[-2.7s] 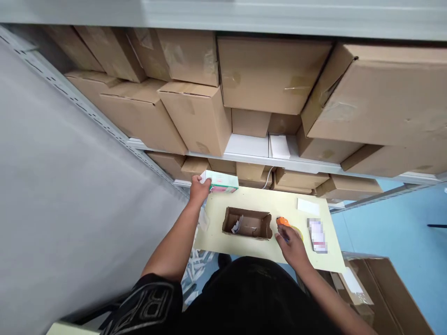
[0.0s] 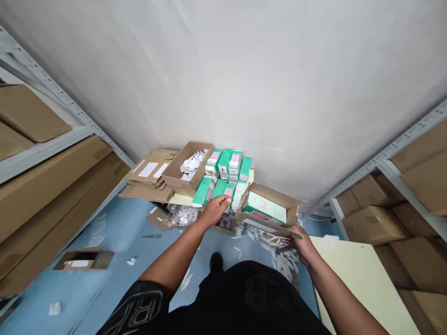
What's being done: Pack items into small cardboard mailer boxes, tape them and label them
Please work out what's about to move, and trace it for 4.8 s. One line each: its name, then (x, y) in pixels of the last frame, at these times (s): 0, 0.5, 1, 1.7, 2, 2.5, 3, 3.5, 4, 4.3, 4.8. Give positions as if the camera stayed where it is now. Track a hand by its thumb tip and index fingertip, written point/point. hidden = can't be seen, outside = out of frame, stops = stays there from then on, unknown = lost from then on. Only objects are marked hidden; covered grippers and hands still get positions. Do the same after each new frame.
small cardboard mailer box: (269, 212) (224, 191) (225, 188) (223, 184) (222, 184) (229, 186) (279, 232) (365, 311) (382, 323) (386, 325) (392, 321)
green and white product box: (266, 209) (221, 188) (222, 184) (221, 181) (220, 181) (228, 183) (280, 228) (368, 311) (385, 322) (388, 322) (394, 319)
wad of white paper filler: hidden hidden (191, 166) (179, 154) (187, 155) (215, 171) (279, 220) (365, 296) (386, 310) (387, 310) (395, 313)
left hand: (230, 200)/(233, 200) (193, 173)/(189, 164) (196, 174)/(196, 170) (180, 154)/(182, 152) (185, 155)/(190, 152) (213, 176)/(222, 168) (267, 214)/(269, 209) (352, 273)/(345, 266) (382, 285)/(375, 282) (366, 295)/(380, 295) (376, 288)/(393, 289)
right hand: (287, 228)/(286, 229) (233, 202)/(234, 203) (233, 195)/(235, 199) (233, 191)/(234, 193) (232, 190)/(234, 192) (242, 201)/(243, 203) (291, 256)/(289, 255) outside outside outside outside

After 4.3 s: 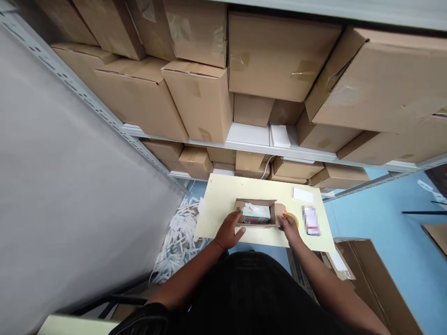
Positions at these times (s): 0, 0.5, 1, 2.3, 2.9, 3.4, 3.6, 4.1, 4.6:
orange and blue tape dispenser: (290, 220) (290, 220) (290, 220) (289, 210) (256, 210) (255, 211) (256, 211) (254, 212) (251, 213)
left hand: (243, 227)/(243, 212) (239, 214)/(239, 200) (245, 214)/(246, 206) (245, 219)/(249, 211) (243, 204)/(245, 209) (241, 205)/(242, 211) (244, 207)/(244, 210) (243, 208)/(242, 213) (228, 210)/(228, 212)
right hand: (279, 216)/(278, 214) (270, 224)/(269, 215) (269, 218)/(273, 213) (291, 215)/(291, 219) (257, 208)/(266, 214) (255, 208)/(265, 214) (257, 208)/(266, 213) (255, 210)/(265, 215) (253, 209)/(263, 215)

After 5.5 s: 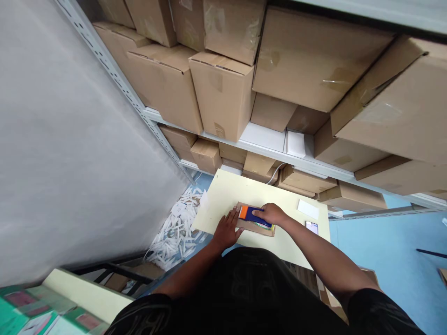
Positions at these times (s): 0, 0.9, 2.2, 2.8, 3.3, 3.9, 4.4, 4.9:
small cardboard mailer box: (255, 223) (256, 219) (251, 206) (252, 203) (252, 203) (252, 203) (252, 203) (258, 206)
orange and blue tape dispenser: (253, 216) hidden (290, 230) (286, 224) (293, 238) (295, 237) (274, 244) (266, 242)
left hand: (242, 228)/(240, 210) (242, 227)/(240, 209) (238, 205)/(237, 207) (264, 224)/(265, 225) (293, 221)/(286, 222) (288, 220)/(287, 224) (273, 214)/(273, 212) (276, 203)/(278, 200)

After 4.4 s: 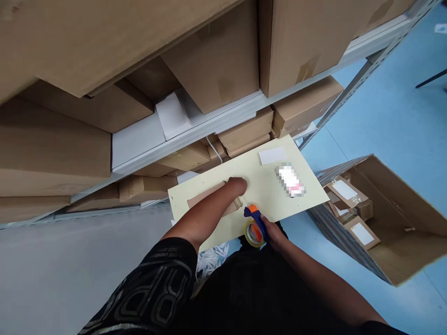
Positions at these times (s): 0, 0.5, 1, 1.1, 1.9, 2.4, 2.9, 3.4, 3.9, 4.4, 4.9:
small cardboard mailer box: (213, 200) (213, 207) (210, 210) (211, 211) (208, 204) (203, 208) (203, 208) (209, 213) (209, 209) (210, 213) (215, 213)
orange and blue tape dispenser: (255, 225) (248, 228) (241, 208) (236, 197) (235, 194) (234, 192) (240, 223) (232, 194) (247, 226) (239, 196) (250, 222)
left hand: (239, 195)/(241, 192) (232, 186)/(234, 179) (199, 237)/(202, 210) (206, 241)/(204, 213) (224, 221)/(206, 206) (214, 222)/(205, 205) (219, 220)/(206, 206) (218, 235)/(213, 216) (228, 227)/(213, 211) (216, 229)/(204, 209) (227, 229)/(209, 213)
right hand: (260, 216)/(254, 223) (254, 219)/(246, 224) (244, 197)/(242, 204) (239, 187)/(237, 194) unknown

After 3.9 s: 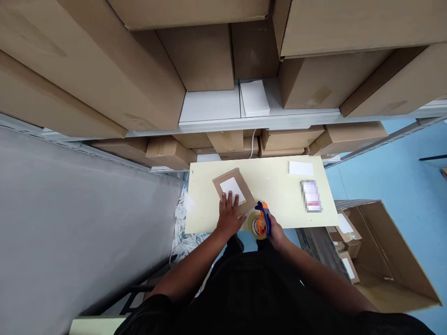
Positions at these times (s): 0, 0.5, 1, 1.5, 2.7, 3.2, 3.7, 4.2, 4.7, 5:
small cardboard mailer box: (234, 192) (232, 197) (238, 197) (239, 195) (242, 193) (245, 194) (246, 194) (246, 193) (245, 197) (245, 197)
orange and blue tape dispenser: (262, 221) (263, 190) (265, 217) (264, 190) (265, 242) (262, 238) (274, 231) (288, 224) (257, 160) (205, 108)
left hand: (246, 215)/(239, 195) (233, 213)/(228, 190) (244, 216)/(232, 196) (240, 218)/(236, 196) (246, 215)/(241, 195) (250, 217)/(243, 195) (253, 217)/(244, 195) (251, 217)/(244, 196) (235, 221)/(230, 207) (221, 240)/(220, 229)
right hand: (269, 212)/(260, 216) (263, 178)/(261, 186) (273, 209)/(264, 214) (267, 180)/(263, 188) (272, 235)/(262, 243) (264, 222)/(258, 232) unknown

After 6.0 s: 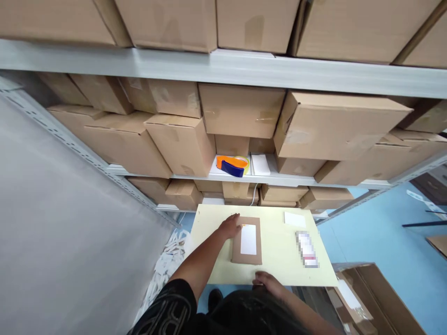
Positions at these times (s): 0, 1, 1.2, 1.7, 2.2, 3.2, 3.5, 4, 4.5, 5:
white label sheet: (295, 219) (295, 219) (295, 219) (295, 219) (295, 219) (295, 219) (296, 218) (296, 218) (297, 216) (305, 215)
left hand: (240, 227)/(239, 215) (235, 231)/(234, 230) (233, 244)/(229, 242) (231, 252)/(229, 238) (232, 251)/(228, 237) (296, 223)/(295, 223) (292, 222)/(293, 222) (292, 220)/(293, 222) (294, 212)/(291, 207) (305, 218)/(303, 213)
right hand: (255, 277)/(258, 281) (273, 234)/(269, 239) (268, 245)/(268, 248) (262, 248)/(263, 244) (261, 248)/(263, 246) (293, 267)/(290, 269) (298, 270)/(297, 273) (299, 269)/(297, 273) (308, 239)/(305, 240) (312, 212)/(312, 215)

